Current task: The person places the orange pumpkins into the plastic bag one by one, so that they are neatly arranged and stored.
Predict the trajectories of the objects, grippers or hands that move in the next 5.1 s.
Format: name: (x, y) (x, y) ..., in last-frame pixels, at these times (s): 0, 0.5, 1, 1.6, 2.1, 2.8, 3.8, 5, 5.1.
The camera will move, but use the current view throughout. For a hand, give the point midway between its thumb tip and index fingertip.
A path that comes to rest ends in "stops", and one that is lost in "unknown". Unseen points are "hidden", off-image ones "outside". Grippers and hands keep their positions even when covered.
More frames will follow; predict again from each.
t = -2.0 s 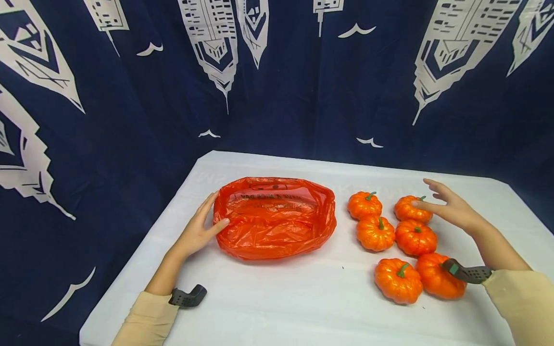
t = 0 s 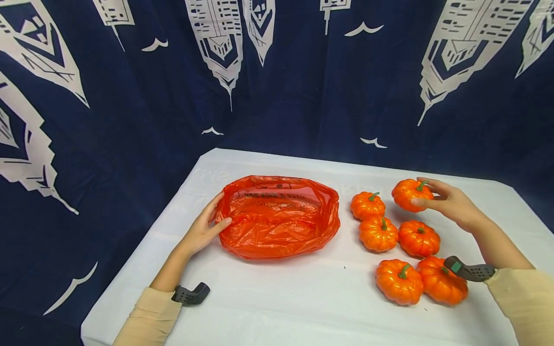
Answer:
small orange pumpkin: (412, 195) (390, 183) (365, 178) (327, 175) (303, 177) (266, 184) (250, 198) stops
right hand: (421, 189) (400, 177) (374, 170) (334, 168) (310, 171) (271, 178) (256, 191) stops

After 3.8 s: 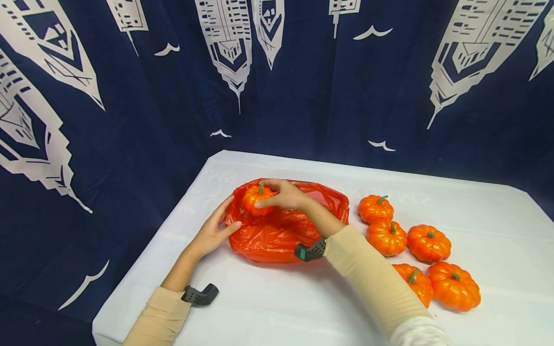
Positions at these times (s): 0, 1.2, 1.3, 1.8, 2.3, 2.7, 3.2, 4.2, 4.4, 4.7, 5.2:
right hand: (264, 193) (262, 196) (262, 196) (263, 194) (277, 190) (299, 193) (336, 197) (422, 212) (437, 214) (448, 220) (446, 228)

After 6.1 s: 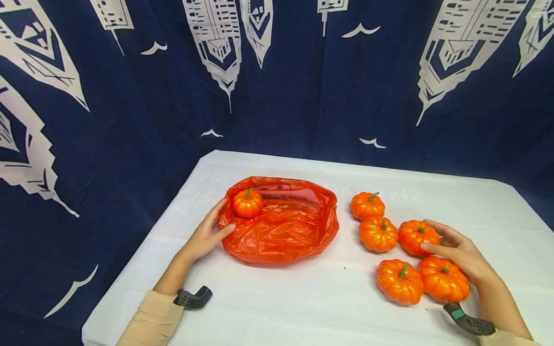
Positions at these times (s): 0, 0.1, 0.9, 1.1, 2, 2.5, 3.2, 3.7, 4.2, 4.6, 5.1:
small orange pumpkin: (419, 238) (419, 238) (421, 228) (419, 225) (392, 220) (367, 209) (330, 200) (306, 194) (287, 193) (282, 196) (280, 201)
right hand: (428, 232) (428, 231) (433, 219) (432, 216) (404, 211) (379, 202) (340, 193) (315, 187) (298, 187) (290, 189) (287, 193)

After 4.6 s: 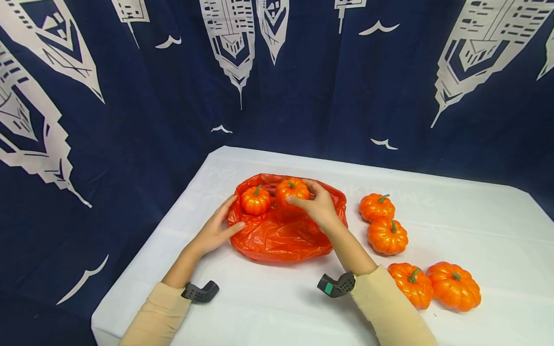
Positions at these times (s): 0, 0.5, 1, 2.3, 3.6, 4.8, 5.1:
right hand: (300, 188) (297, 192) (294, 196) (296, 195) (302, 194) (352, 220) (378, 228)

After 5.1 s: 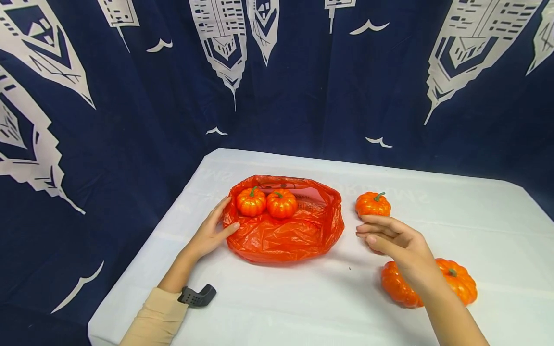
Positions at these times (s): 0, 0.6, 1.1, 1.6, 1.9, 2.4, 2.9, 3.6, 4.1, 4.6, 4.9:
small orange pumpkin: (454, 281) (454, 281) (454, 281) (454, 281) (454, 281) (450, 282) (449, 281) (453, 278) (443, 255) (417, 237) (403, 227)
right hand: (371, 227) (431, 256) (472, 264) (472, 270) (460, 270) (456, 271) (457, 272) (462, 268) (456, 248) (427, 231) (413, 221)

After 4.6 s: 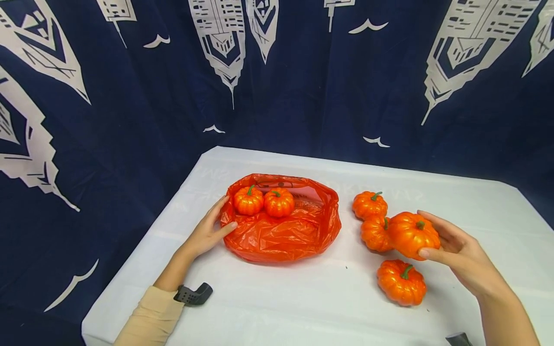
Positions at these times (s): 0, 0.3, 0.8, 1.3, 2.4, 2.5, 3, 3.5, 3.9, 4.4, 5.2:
small orange pumpkin: (414, 235) (400, 226) (375, 215) (353, 211) (311, 194) (308, 195) (303, 199) (308, 200) (309, 201) (309, 204) (309, 205)
right hand: (424, 230) (410, 220) (386, 209) (361, 204) (323, 187) (320, 188) (313, 193) (317, 195) (320, 196) (321, 200) (322, 202)

